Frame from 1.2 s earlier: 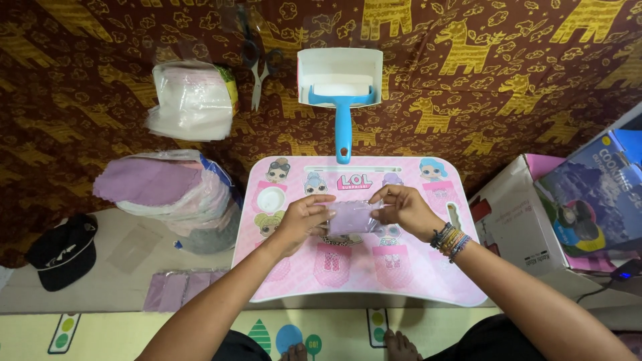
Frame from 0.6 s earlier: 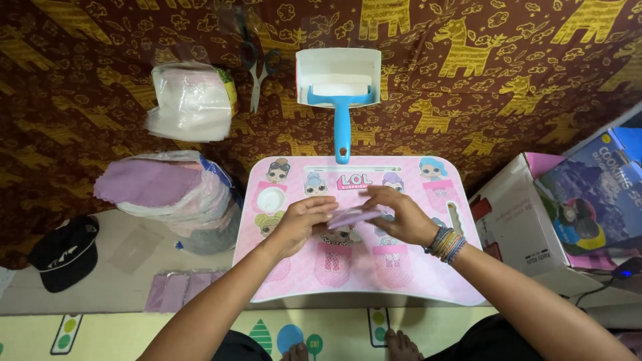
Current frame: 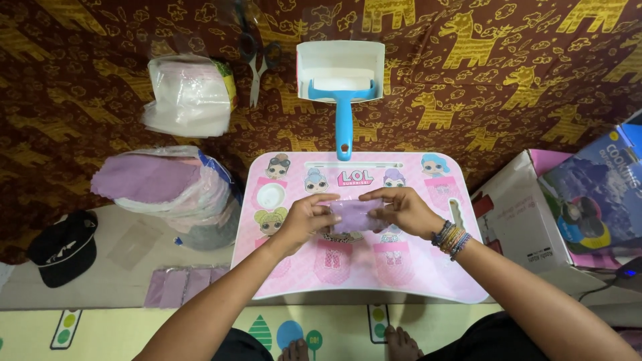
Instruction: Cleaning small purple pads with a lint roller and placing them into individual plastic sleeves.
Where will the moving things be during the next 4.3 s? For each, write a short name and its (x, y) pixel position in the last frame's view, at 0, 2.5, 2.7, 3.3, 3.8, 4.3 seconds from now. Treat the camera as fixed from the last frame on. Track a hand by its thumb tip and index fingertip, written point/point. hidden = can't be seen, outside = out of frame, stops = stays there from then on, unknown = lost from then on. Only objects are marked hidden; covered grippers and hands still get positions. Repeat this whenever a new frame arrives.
purple pad in clear plastic sleeve: (355, 216) (154, 296) (155, 297) (144, 296) stops
left hand: (341, 220)/(339, 197) (147, 314)/(141, 310) (149, 313)/(143, 309) (93, 260)/(91, 255) (100, 194)/(102, 189) (104, 190)/(103, 193)

